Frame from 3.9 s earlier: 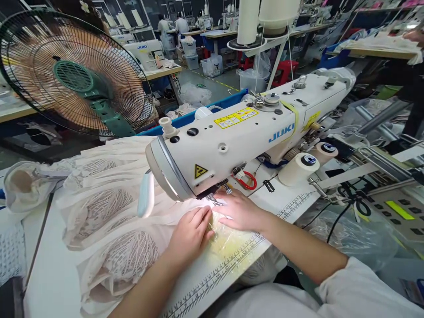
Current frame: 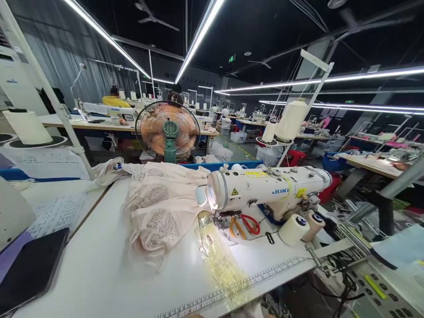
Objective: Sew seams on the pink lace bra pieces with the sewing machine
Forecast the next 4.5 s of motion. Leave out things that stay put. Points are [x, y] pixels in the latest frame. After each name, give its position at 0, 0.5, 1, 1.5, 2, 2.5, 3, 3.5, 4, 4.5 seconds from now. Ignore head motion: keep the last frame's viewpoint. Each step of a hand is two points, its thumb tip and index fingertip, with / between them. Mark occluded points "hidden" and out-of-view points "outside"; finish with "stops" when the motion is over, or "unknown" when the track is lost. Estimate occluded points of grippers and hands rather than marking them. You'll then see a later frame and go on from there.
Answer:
pink lace bra piece: hidden [289, 317] [167, 267] [163, 261] [166, 255] [167, 249] [168, 239] [171, 241] [172, 237] [172, 232]

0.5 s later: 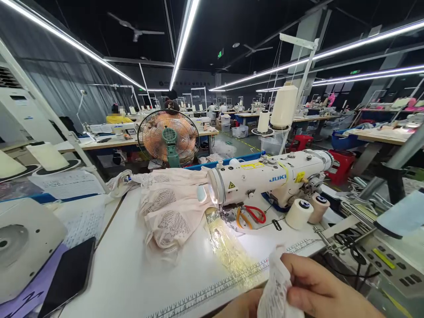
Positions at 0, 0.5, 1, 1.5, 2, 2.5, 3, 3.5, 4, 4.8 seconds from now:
pink lace bra piece: [278, 287] [179, 261] [175, 256] [178, 251] [177, 246] [178, 237] [181, 239] [181, 235] [180, 230] [181, 231]
right hand: [292, 295]/[286, 298] [231, 254]/[229, 258] [228, 230]/[225, 231] [235, 257]/[232, 249] [233, 260]/[230, 246] [229, 262]/[228, 244] [233, 257]/[229, 245] [238, 247]/[234, 243] stops

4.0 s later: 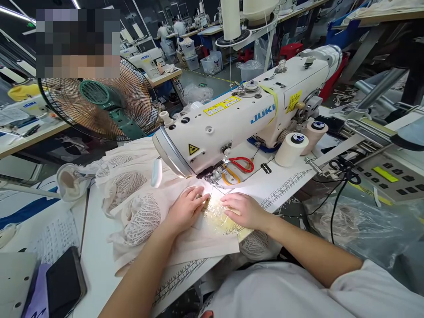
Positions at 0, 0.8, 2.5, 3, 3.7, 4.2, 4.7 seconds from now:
pink lace bra piece: [151, 223] [152, 223] hidden hidden [149, 225] [153, 263] [166, 248]

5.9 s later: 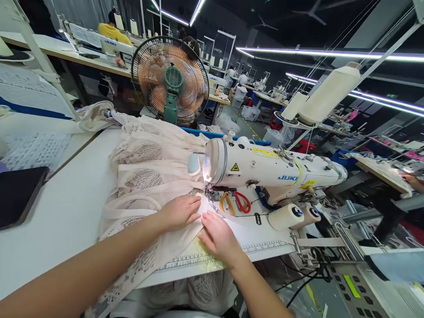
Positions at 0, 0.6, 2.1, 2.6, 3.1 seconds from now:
pink lace bra piece: [151, 234] [156, 231] [157, 227] [167, 203] [176, 192]
left hand: [198, 215]/[200, 207] [201, 211]/[202, 203] [202, 204]/[202, 197] [195, 211]/[204, 209] [193, 193]/[201, 196]
right hand: [199, 235]/[197, 220] [208, 228]/[204, 226] [203, 232]/[202, 215] [201, 229]/[205, 212] [202, 227]/[204, 216]

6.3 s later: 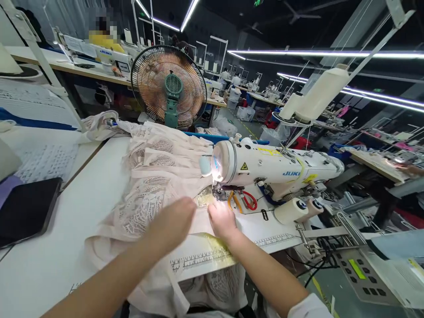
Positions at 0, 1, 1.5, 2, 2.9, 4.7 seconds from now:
pink lace bra piece: [146, 214] [152, 205] [151, 204] [156, 201] [163, 197] [159, 230]
left hand: [188, 209]/[193, 211] [213, 209]/[214, 199] [213, 207]/[214, 199] [209, 216]/[217, 211] [205, 206]/[213, 205] unknown
right hand: [210, 211]/[207, 214] [219, 237]/[213, 227] [219, 236]/[215, 225] [211, 227]/[210, 217] [218, 226]/[214, 222] [231, 219]/[224, 222]

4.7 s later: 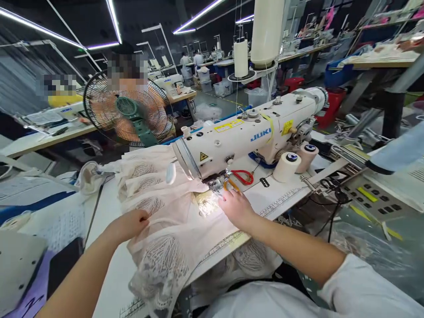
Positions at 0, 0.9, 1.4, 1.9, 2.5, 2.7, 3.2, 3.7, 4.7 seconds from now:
pink lace bra piece: [164, 247] [172, 243] [177, 249] [176, 249] [178, 242] [179, 241] [178, 241] [178, 240] [165, 228]
right hand: [228, 206]/[224, 211] [202, 229]/[196, 214] [207, 231]/[205, 221] [209, 221]/[206, 213] [219, 212]/[215, 212] [219, 213]/[215, 212] [218, 212]/[214, 211] [219, 211]/[213, 209] [219, 210]/[218, 211]

